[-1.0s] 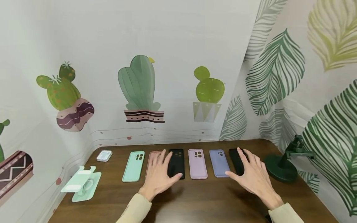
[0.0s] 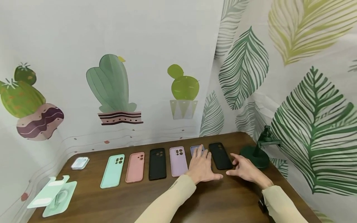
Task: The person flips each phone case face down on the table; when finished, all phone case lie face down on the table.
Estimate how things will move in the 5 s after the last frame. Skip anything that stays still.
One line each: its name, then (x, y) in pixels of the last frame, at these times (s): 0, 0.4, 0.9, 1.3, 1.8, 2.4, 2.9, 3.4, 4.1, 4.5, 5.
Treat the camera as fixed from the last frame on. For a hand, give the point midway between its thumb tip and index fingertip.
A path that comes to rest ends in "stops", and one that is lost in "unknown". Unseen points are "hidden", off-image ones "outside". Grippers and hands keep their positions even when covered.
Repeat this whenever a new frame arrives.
left hand: (217, 164) (220, 166) (219, 168) (222, 171) (222, 169) (227, 151) (225, 154) (222, 153) (227, 153) (221, 157) (223, 169)
right hand: (230, 164) (230, 164) (229, 166) (231, 165) (232, 160) (227, 160) (227, 161) (224, 162) (225, 158) (231, 166) (231, 165)

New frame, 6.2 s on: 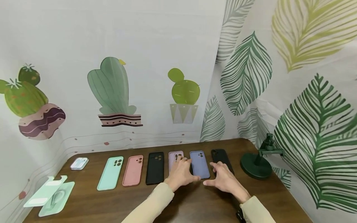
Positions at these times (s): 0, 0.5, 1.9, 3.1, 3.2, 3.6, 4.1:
left hand: (197, 170) (195, 176) (200, 176) (194, 162) (195, 164) (197, 175) (198, 177)

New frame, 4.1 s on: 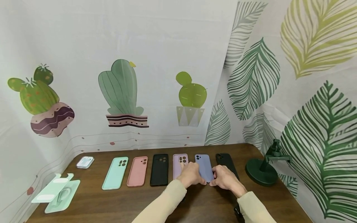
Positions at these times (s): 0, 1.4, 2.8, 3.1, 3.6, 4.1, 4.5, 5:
left hand: (203, 180) (176, 176) (179, 180) (180, 180) (184, 177) (183, 171) (177, 163) (174, 165)
right hand: (212, 180) (189, 180) (189, 179) (189, 176) (187, 172) (183, 174) (183, 177) (185, 178)

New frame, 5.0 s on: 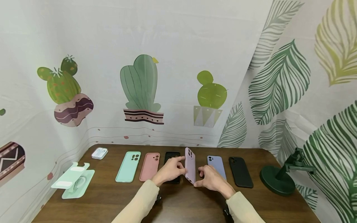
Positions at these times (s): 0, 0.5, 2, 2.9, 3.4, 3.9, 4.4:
left hand: (187, 164) (188, 172) (192, 176) (163, 176) (165, 176) (167, 177) (167, 179)
right hand: (197, 178) (197, 181) (202, 176) (179, 179) stops

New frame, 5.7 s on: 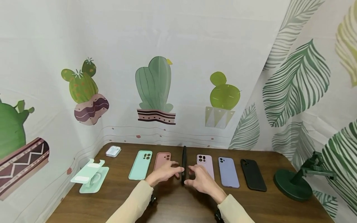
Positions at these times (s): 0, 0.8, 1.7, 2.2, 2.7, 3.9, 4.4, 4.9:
left hand: (182, 168) (177, 172) (179, 180) (176, 174) (156, 174) (157, 177) (159, 179) (160, 163)
right hand: (186, 175) (186, 178) (188, 180) (186, 177) (169, 178) (167, 178) (166, 173) (161, 171)

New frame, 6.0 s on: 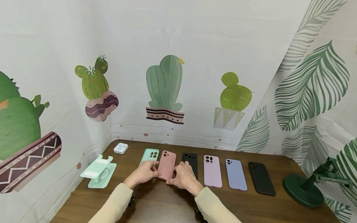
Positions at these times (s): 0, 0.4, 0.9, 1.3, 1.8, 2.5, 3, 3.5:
left hand: (160, 170) (163, 177) (158, 171) (140, 172) (142, 171) (143, 173) (147, 171) (139, 164)
right hand: (171, 180) (172, 179) (169, 180) (152, 181) (150, 179) (150, 175) (146, 171) (146, 177)

